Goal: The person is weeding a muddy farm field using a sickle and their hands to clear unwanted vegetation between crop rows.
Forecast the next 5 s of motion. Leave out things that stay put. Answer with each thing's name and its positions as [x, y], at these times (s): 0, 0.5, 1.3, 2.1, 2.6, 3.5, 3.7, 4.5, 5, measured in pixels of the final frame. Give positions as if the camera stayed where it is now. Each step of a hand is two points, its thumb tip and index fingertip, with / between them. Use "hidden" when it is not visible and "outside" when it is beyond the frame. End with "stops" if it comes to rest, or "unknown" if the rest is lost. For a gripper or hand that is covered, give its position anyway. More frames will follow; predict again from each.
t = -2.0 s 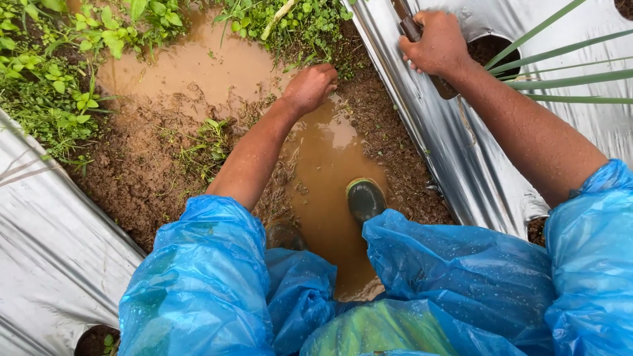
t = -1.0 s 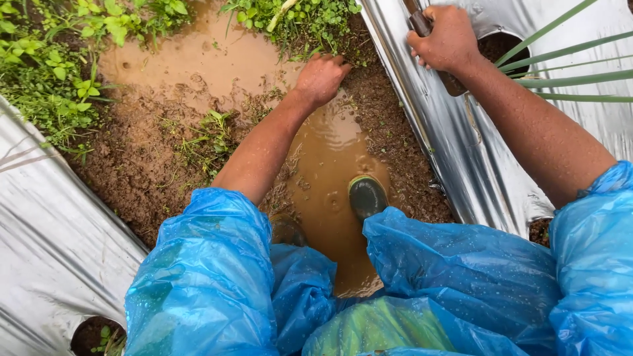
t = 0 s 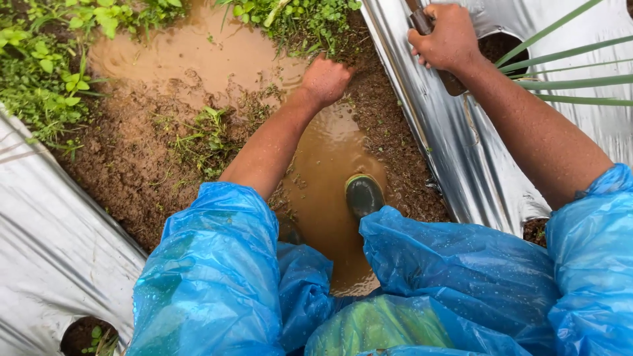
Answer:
left hand: [344, 78]/[346, 75] [358, 61]/[345, 48] [335, 52]/[324, 45] [322, 54]/[333, 48] [352, 73]/[328, 62] [341, 67]/[331, 48] [342, 61]/[333, 53] [347, 81]/[331, 60] [322, 79]/[321, 84]
right hand: [411, 31]/[417, 37] [411, 32]/[417, 35] [416, 33]/[420, 34] [414, 33]/[418, 36] [413, 35]/[418, 39] [414, 34]/[417, 37] [414, 33]/[417, 38] [411, 32]/[416, 40] [414, 32]/[413, 18]

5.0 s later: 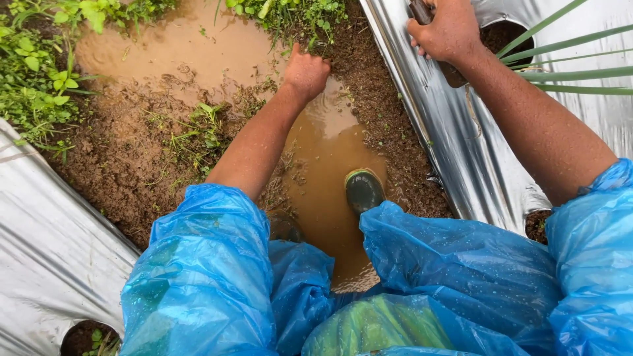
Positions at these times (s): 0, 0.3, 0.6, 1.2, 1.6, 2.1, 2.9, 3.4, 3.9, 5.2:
small tuft of green weeds: hidden hidden [312, 33] [320, 30] [317, 30] [293, 40] [311, 44] [304, 55] [305, 99] [305, 99]
left hand: [318, 73]/[317, 78] [308, 84]/[289, 79] [315, 84]/[325, 45] [328, 57]/[323, 44] [327, 56]/[324, 51] [308, 79]/[304, 71] [321, 72]/[314, 66] [304, 80]/[321, 60] [301, 69]/[311, 60] [324, 67]/[328, 63]
right hand: [412, 22]/[412, 8] [411, 21]/[413, 26] [412, 21]/[416, 26] [417, 21]/outside [414, 19]/outside [412, 20]/[417, 30] [411, 21]/[416, 29] [413, 20]/[419, 30] [414, 20]/[415, 26] [413, 19]/[412, 10]

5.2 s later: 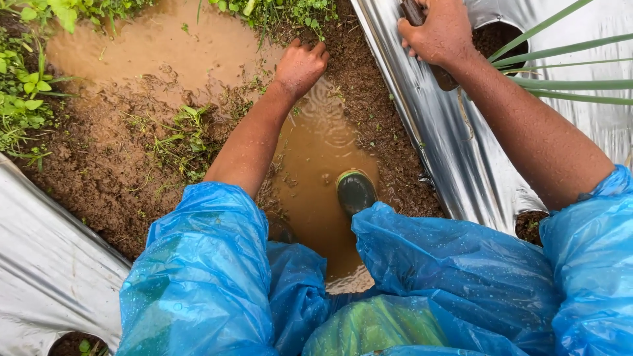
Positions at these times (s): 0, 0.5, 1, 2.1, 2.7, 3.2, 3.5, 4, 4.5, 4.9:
left hand: [313, 66]/[317, 62] [291, 74]/[288, 53] [267, 74]/[293, 43] [312, 21]/[318, 9] [317, 32]/[319, 34] [319, 40]/[324, 23] [318, 33]/[323, 27] [303, 25]/[308, 16] [313, 27]/[314, 29] [296, 31]/[307, 28]
right hand: [402, 20]/[402, 10] [403, 20]/outside [403, 20]/[408, 29] [404, 18]/[409, 22] [405, 21]/[411, 27] [403, 21]/[410, 26] [404, 20]/[411, 26] [404, 20]/[412, 32] [407, 18]/[414, 29] [405, 17]/[412, 26]

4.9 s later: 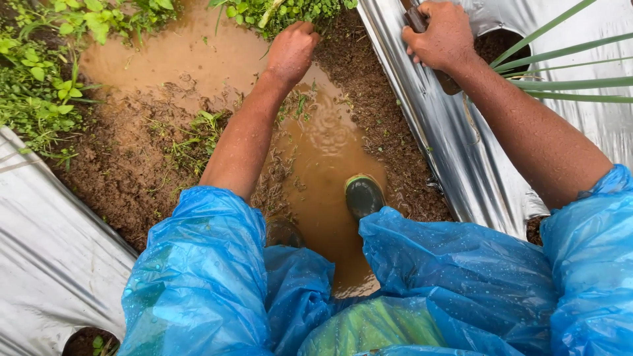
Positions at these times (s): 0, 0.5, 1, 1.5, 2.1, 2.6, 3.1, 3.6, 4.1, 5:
sickle with wooden handle: [415, 19] [415, 17] [412, 19] [414, 18] [414, 20] [416, 19] [393, 52] [411, 20] [410, 17] [406, 21]
left hand: [303, 43]/[314, 40] [329, 40]/[314, 26] [319, 49]/[317, 44] [315, 48]/[317, 48] [325, 51]/[317, 51] [323, 50]/[320, 54] [324, 51]/[316, 43] [317, 24]/outside [319, 17]/[325, 8] [318, 23]/[325, 6]
right hand: [405, 28]/[412, 36] [408, 26]/[413, 32] [405, 28]/[412, 39] [406, 27]/[412, 35] [406, 29]/[412, 38] [405, 27]/[411, 34] [382, 59]/[388, 62] [398, 26]/[407, 34] [395, 23]/[408, 34] [392, 27]/[405, 39]

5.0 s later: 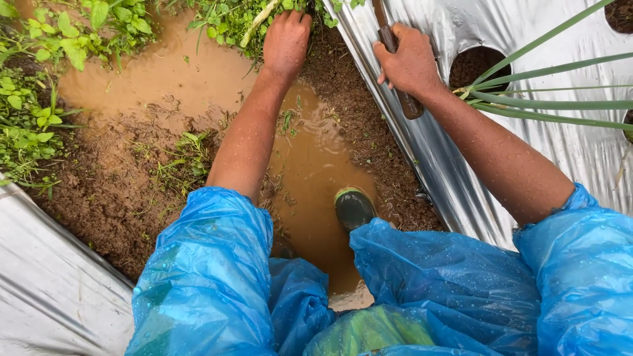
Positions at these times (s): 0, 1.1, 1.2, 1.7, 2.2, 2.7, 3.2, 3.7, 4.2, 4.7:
left hand: [302, 36]/[308, 19] [261, 73]/[277, 69] [265, 90]/[278, 89] [299, 53]/[288, 33] [287, 55]/[294, 38] [267, 68]/[284, 43] [289, 77]/[292, 45] [282, 63]/[288, 57] [282, 76]/[272, 59] [282, 49]/[287, 34]

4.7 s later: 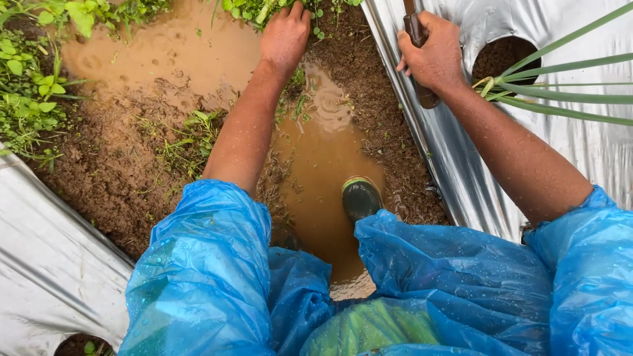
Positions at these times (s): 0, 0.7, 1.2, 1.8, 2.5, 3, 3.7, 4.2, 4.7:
left hand: [298, 31]/[304, 15] [293, 47]/[277, 45] [283, 38]/[288, 11] [295, 40]/[291, 20] [283, 48]/[286, 43] [285, 58]/[277, 48] [288, 64]/[286, 62] [279, 43]/[286, 16] [280, 34]/[282, 30]

